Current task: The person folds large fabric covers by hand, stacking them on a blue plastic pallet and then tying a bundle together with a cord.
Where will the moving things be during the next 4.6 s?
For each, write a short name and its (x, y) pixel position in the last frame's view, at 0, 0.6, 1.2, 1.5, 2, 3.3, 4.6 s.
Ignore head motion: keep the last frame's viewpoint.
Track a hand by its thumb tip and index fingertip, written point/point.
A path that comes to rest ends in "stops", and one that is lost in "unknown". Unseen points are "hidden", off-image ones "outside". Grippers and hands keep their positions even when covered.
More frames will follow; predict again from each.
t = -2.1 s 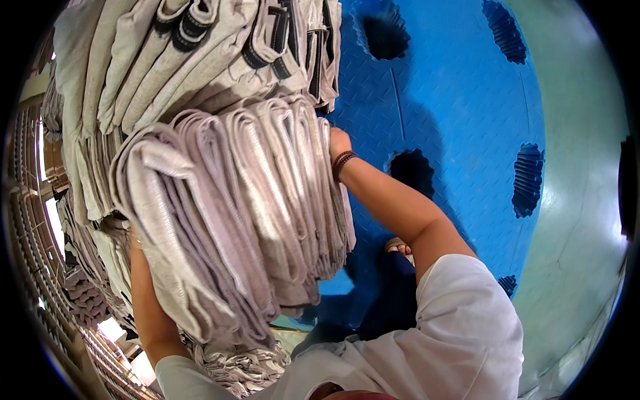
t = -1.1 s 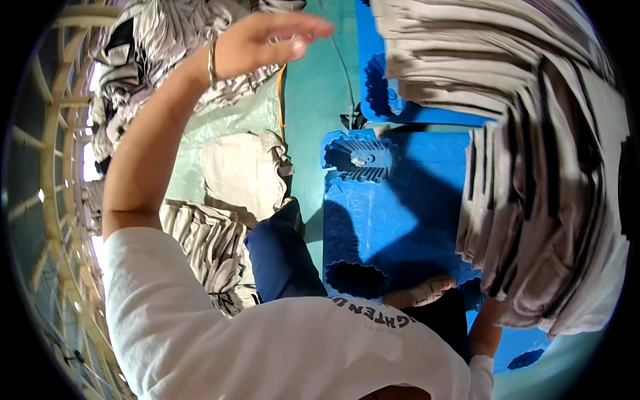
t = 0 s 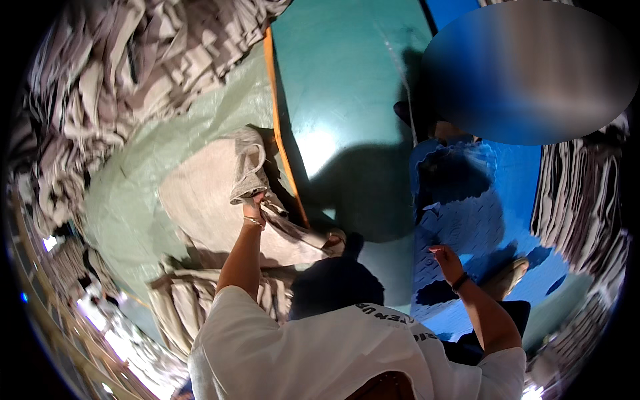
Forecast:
beige fabric cover with black trim: (228, 200) (234, 192) (456, 227) (473, 293) (447, 275) (444, 296) (462, 313)
small thread snips: hidden hidden (429, 284) (452, 355) (426, 354) hidden hidden
left hand: (262, 196)/(263, 192) (267, 176)/(267, 176) (450, 248)/(449, 265) (503, 325)/(486, 341) (398, 312)/(390, 301) (390, 324)/(387, 320) (451, 255)/(448, 248)
right hand: (436, 251)/(433, 250) (419, 241)/(417, 244) (432, 290)/(425, 264) (459, 352)/(465, 340) (429, 351)/(429, 347) (412, 338)/(413, 332) (429, 334)/(428, 332)

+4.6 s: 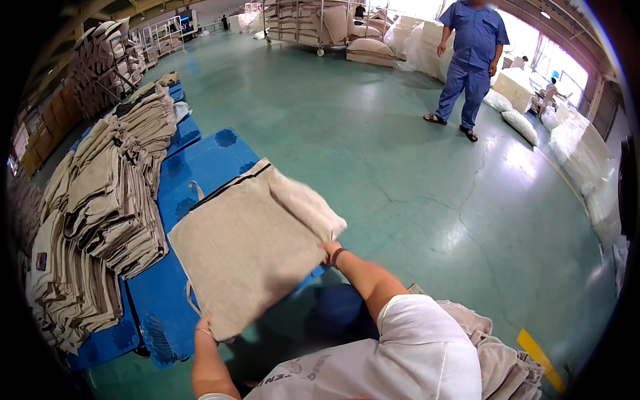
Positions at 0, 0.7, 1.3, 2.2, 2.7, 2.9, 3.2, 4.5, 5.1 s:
beige fabric cover with black trim: (255, 250) (249, 257) (253, 257) (246, 260) (241, 242) (226, 255) (237, 267) (242, 268) (232, 269)
small thread snips: hidden hidden hidden hidden (308, 225) (295, 258) hidden hidden hidden
beige fabric tie strip: (190, 298) (213, 332) (119, 319) (142, 368) stops
left hand: (210, 312)/(216, 311) (207, 327)/(194, 325) (99, 332)/(94, 326) (214, 340)/(203, 345) (194, 301)/(188, 293) (160, 312)/(153, 305) (197, 349)/(194, 348) (253, 328)/(258, 328) (252, 323)/(256, 323)
right hand: (317, 244)/(319, 243) (332, 242)/(333, 240) (336, 249)/(338, 248) (320, 253)/(326, 252) (303, 231)/(306, 234) (296, 266)/(301, 273) (338, 288)/(342, 290) (329, 282)/(331, 283) (261, 218)/(259, 219)

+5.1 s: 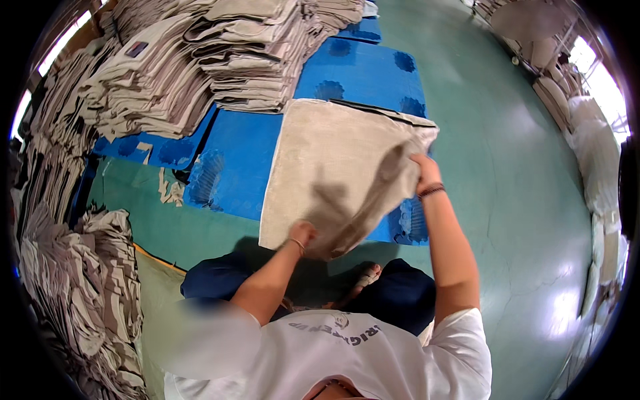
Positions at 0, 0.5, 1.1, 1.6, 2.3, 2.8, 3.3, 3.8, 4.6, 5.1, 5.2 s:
beige fabric cover with black trim: (340, 175) (319, 171) (318, 175) (364, 181) (365, 184) (374, 184) (371, 202) (358, 198) (377, 193) (370, 202) (371, 202)
small thread snips: hidden hidden hidden hidden (416, 207) (435, 281) (457, 253) hidden hidden (361, 181) (361, 180)
left hand: (309, 230)/(312, 233) (272, 199)/(275, 210) (273, 220)/(262, 224) (381, 271)/(385, 271) (307, 215)/(305, 214) (308, 184)/(311, 195) (296, 233)/(297, 239) (276, 212)/(274, 212) (340, 225)/(339, 214) (297, 207)/(284, 193) (298, 202)/(282, 184)
right hand: (408, 158)/(403, 157) (278, 239)/(280, 232) (342, 235)/(351, 236) (443, 177)/(442, 169) (417, 212)/(423, 211) (427, 282)/(426, 286) (447, 250)/(450, 245) (447, 253)/(446, 251) (326, 198)/(329, 189) (351, 185)/(350, 186) (351, 182)/(348, 184)

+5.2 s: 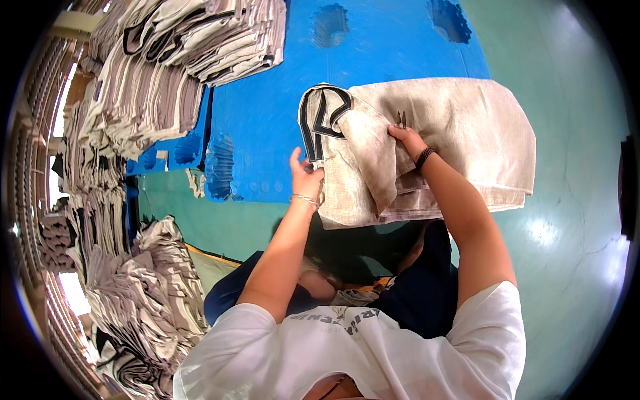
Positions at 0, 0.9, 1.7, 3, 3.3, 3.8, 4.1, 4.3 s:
beige fabric cover with black trim: (420, 150) (424, 147) (418, 148) (436, 147) (436, 147) (428, 148) stops
left hand: (324, 169)/(301, 151) (307, 133)/(302, 138) (323, 170)/(312, 153) (375, 170)/(369, 143) (376, 159)/(368, 137) (340, 154)/(339, 145) (317, 153)/(308, 146) (337, 153)/(329, 137)

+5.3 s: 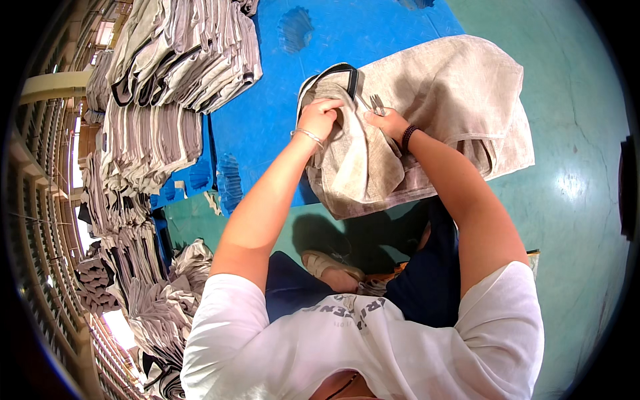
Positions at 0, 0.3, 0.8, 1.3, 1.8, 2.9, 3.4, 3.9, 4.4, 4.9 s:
beige fabric cover with black trim: (418, 120) (421, 119) (421, 121) (419, 120) (418, 123) (423, 120) (407, 122) (415, 126) (399, 122) (397, 121)
small thread snips: (377, 106) (375, 105) (371, 105) (371, 105) (372, 105) hidden hidden (456, 145) (443, 113) (476, 137)
left hand: (334, 111)/(340, 99) (358, 120)/(364, 109) (312, 115)/(317, 105) (310, 128)/(311, 110) (310, 124)/(305, 100) (317, 114)/(314, 101) (298, 152)/(284, 143) (317, 167)/(321, 167) (292, 160)/(283, 134) (342, 167)/(347, 152)
right hand: (365, 114)/(364, 120) (361, 119)/(359, 120) (367, 113)/(362, 118) (366, 116)/(363, 119) (364, 113)/(361, 118) (354, 185)/(341, 166) (432, 151)/(431, 150) (467, 151)/(462, 134) (449, 122)/(453, 104) (515, 157)/(516, 156)

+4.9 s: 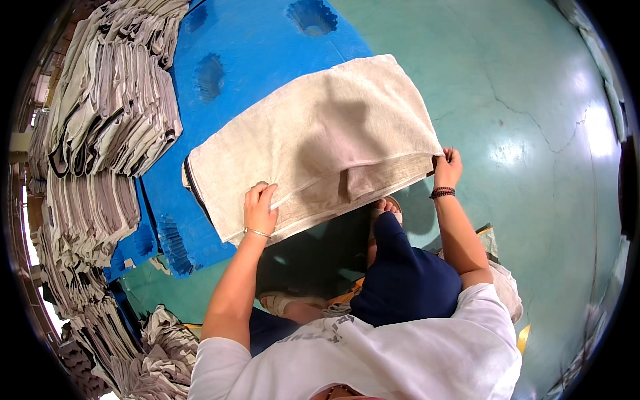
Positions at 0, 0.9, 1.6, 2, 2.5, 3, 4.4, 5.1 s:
beige fabric cover with black trim: (315, 150) (313, 158) (254, 166) (260, 178) (259, 191) (270, 177) (224, 190) hidden
small thread snips: (396, 145) (452, 168) (323, 208) (248, 229) (255, 157) hidden (305, 16) hidden
left hand: (273, 207)/(274, 191) (356, 206)/(351, 172) (342, 183)/(332, 163) (355, 284)/(362, 281) (249, 169)/(233, 149) (231, 193)/(214, 187) (214, 259)/(212, 215) unknown
right hand: (439, 151)/(440, 150) (452, 156)/(445, 151) (271, 192)/(251, 174) (247, 239)/(251, 227) (267, 143)/(251, 143) (299, 113)/(296, 112) (294, 69)/(289, 69) unknown

